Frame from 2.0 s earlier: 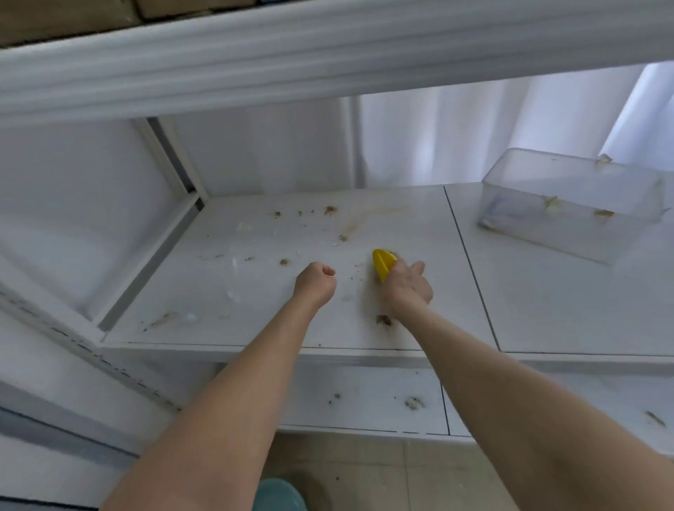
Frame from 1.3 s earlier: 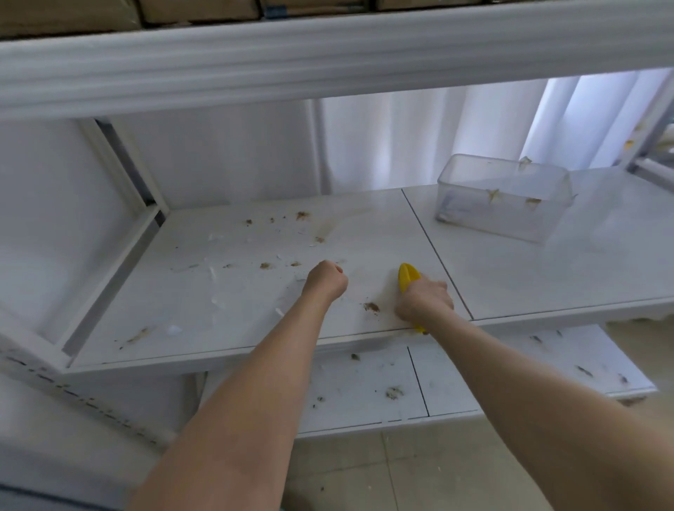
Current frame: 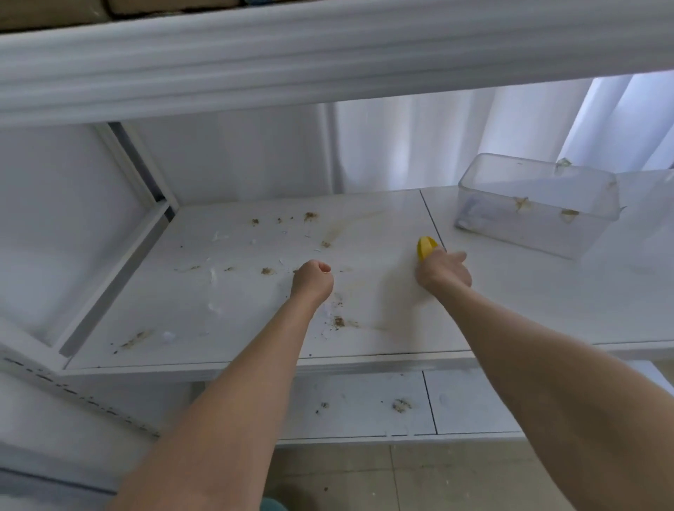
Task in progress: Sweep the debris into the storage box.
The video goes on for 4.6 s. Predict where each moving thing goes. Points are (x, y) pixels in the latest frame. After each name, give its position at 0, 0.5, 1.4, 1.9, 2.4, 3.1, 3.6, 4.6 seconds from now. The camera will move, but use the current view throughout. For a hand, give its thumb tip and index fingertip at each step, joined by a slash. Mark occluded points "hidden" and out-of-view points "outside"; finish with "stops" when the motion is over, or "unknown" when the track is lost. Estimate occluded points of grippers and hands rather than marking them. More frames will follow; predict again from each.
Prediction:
yellow scrub brush: (429, 254) (331, 273) (363, 304) (361, 300) (404, 267) (377, 274) (403, 269) (382, 268)
left hand: (323, 275)/(326, 268) (318, 277)/(317, 272) (329, 292)/(332, 282) (328, 288)/(330, 278) (305, 283)/(306, 276) (317, 283)/(318, 276) (313, 287)/(316, 279) (365, 263)/(370, 272)
right hand: (428, 263)/(443, 254) (338, 284)/(341, 273) (368, 328)/(378, 313) (364, 319)/(372, 307) (408, 277)/(414, 274) (385, 284)/(388, 286) (405, 282)/(411, 279) (382, 282)/(386, 294)

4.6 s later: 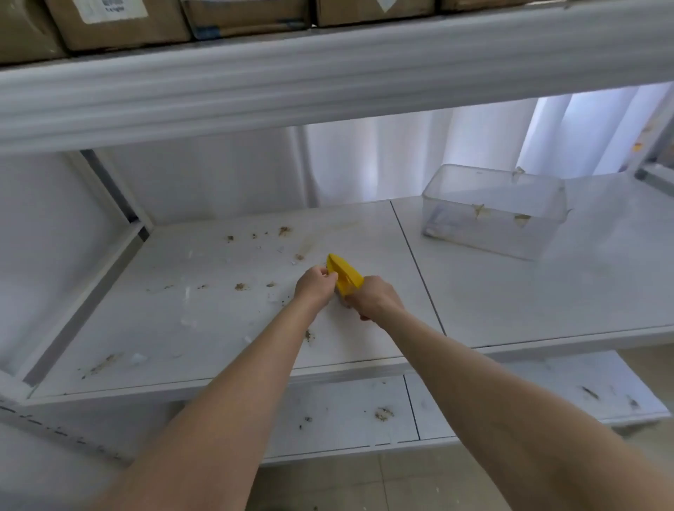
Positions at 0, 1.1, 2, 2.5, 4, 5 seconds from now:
yellow scrub brush: (349, 277) (283, 273) (67, 351) (151, 322) (182, 284) (120, 284)
left hand: (332, 274)/(336, 282) (268, 277)/(251, 268) (51, 364)/(49, 360) (133, 325)/(141, 338) (167, 287)/(176, 297) (119, 287)/(122, 295)
right hand: (349, 291)/(355, 303) (305, 283)/(301, 283) (164, 318)/(167, 307) (180, 303)/(174, 299) (199, 275)/(195, 274) (221, 273)/(216, 269)

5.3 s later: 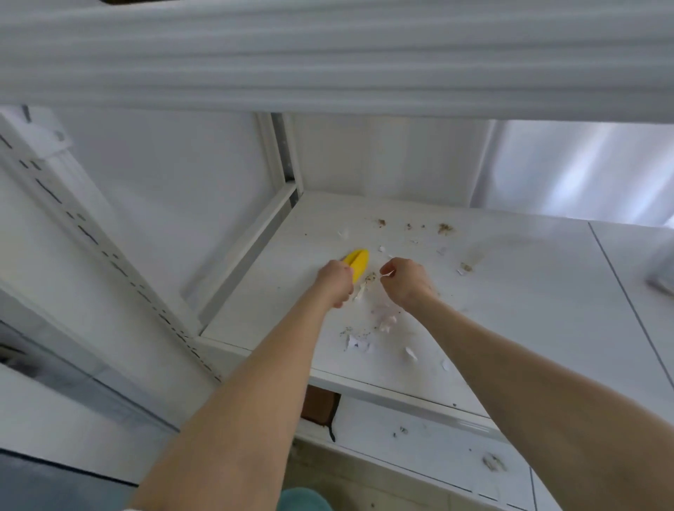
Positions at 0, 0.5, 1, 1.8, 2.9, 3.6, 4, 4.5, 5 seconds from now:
yellow scrub brush: (353, 270) (253, 280) (258, 279) (324, 292) (380, 263) (299, 213) (373, 226) (335, 197) (411, 227)
left hand: (345, 271)/(351, 274) (252, 286)/(251, 280) (251, 288)/(253, 290) (318, 296)/(324, 308) (377, 270)/(374, 270) (301, 222)/(301, 223) (367, 234)/(371, 239) (338, 197)/(334, 206) (402, 219)/(414, 225)
right hand: (393, 275)/(382, 268) (373, 286)/(360, 278) (358, 290)/(347, 282) (405, 296)/(393, 283) (451, 262)/(440, 254) (403, 234)/(397, 227) (428, 231)/(419, 224) (445, 223)/(438, 218) (449, 219)/(444, 212)

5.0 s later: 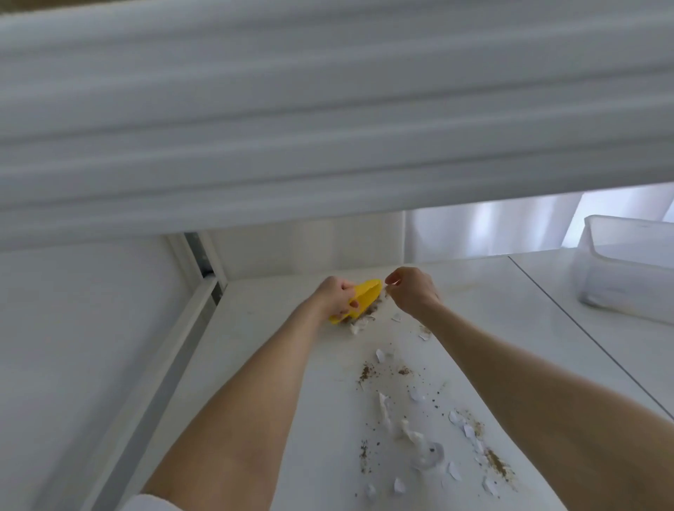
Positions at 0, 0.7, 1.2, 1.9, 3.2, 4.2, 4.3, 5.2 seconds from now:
yellow scrub brush: (358, 300) (364, 283) (372, 277) (350, 277) (334, 337) (350, 411) (399, 409) (436, 431)
paper scraps and brown crumbs: (417, 425) (417, 425) (417, 425) (417, 425) (417, 425) (417, 425) (417, 425) (455, 427)
left hand: (347, 294)/(361, 297) (358, 290)/(366, 291) (365, 279)/(369, 279) (340, 280)/(343, 285) (326, 346)/(333, 355) (357, 415)/(347, 417) (401, 421)/(396, 421) (437, 441)/(426, 436)
right hand: (395, 284)/(387, 277) (426, 296)/(417, 290) (448, 289)/(438, 283) (449, 299)/(436, 291) (437, 340)/(422, 333) (490, 391)/(466, 379) (482, 401)/(459, 387) (496, 436)/(473, 413)

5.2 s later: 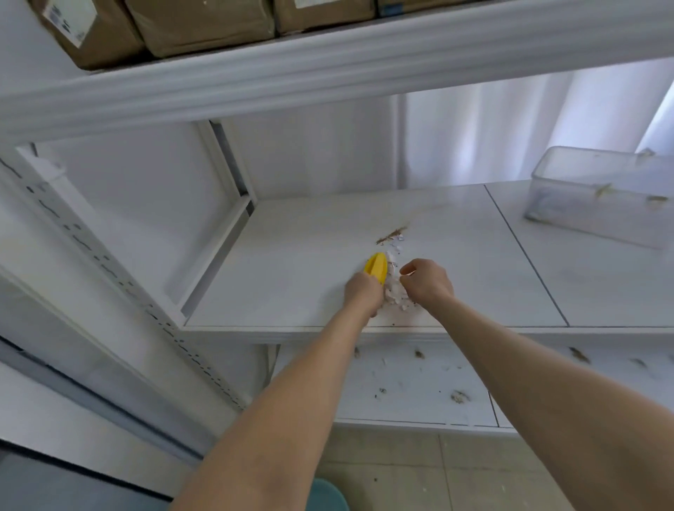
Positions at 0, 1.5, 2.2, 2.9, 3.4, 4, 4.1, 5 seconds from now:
yellow scrub brush: (374, 273) (402, 300) (440, 237) (437, 226) (407, 209) (399, 257) (402, 265) (428, 212)
paper scraps and brown crumbs: (395, 282) (391, 254) (402, 266) (402, 266) (402, 266) (404, 278) (410, 285) (407, 287)
left hand: (370, 274)/(371, 279) (363, 252)/(379, 258) (383, 232)/(393, 231) (382, 215)/(393, 216) (356, 218)/(366, 218) (372, 234)/(383, 234) (375, 240)/(386, 240) (363, 236)/(370, 233)
right hand: (409, 276)/(402, 268) (388, 306)/(394, 280) (438, 242)/(446, 232) (444, 238)/(445, 224) (420, 210)/(412, 205) (416, 261)/(394, 242) (417, 266)/(394, 247) (430, 216)/(437, 216)

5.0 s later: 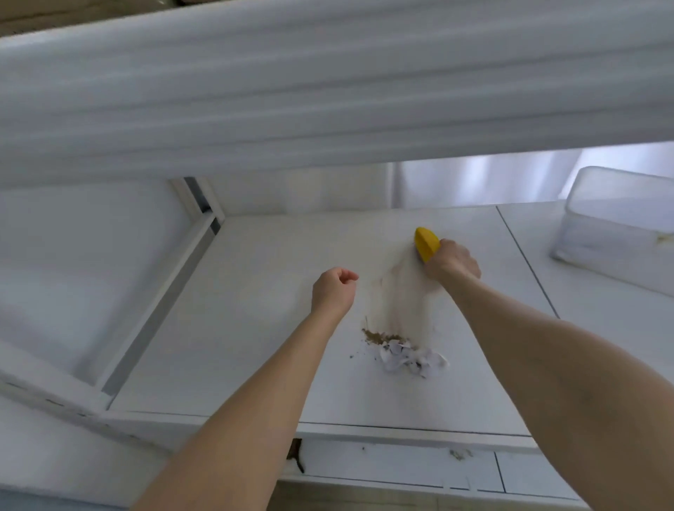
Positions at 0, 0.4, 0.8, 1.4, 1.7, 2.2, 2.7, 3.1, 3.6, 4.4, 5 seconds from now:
yellow scrub brush: (430, 249) (381, 285) (437, 270) (461, 273) (398, 290) (460, 225) (417, 225) (368, 275) (421, 306) (492, 345) (402, 326)
left hand: (347, 282)/(356, 279) (346, 277)/(355, 274) (342, 282)/(350, 279) (336, 293)/(344, 290) (365, 283)/(373, 281) (386, 243)/(391, 242) (355, 247)/(361, 245) (335, 273)/(337, 271) (360, 304)/(366, 301) (368, 330)/(377, 323) (323, 327)/(331, 321)
right hand: (433, 255)/(441, 253) (394, 304)/(396, 294) (445, 282)/(450, 277) (462, 280)/(471, 276) (404, 302)/(410, 295) (459, 234)/(470, 223) (424, 229)/(421, 216) (375, 285)/(364, 257) (433, 321)/(421, 298) (495, 361)/(504, 346) (411, 342)/(420, 330)

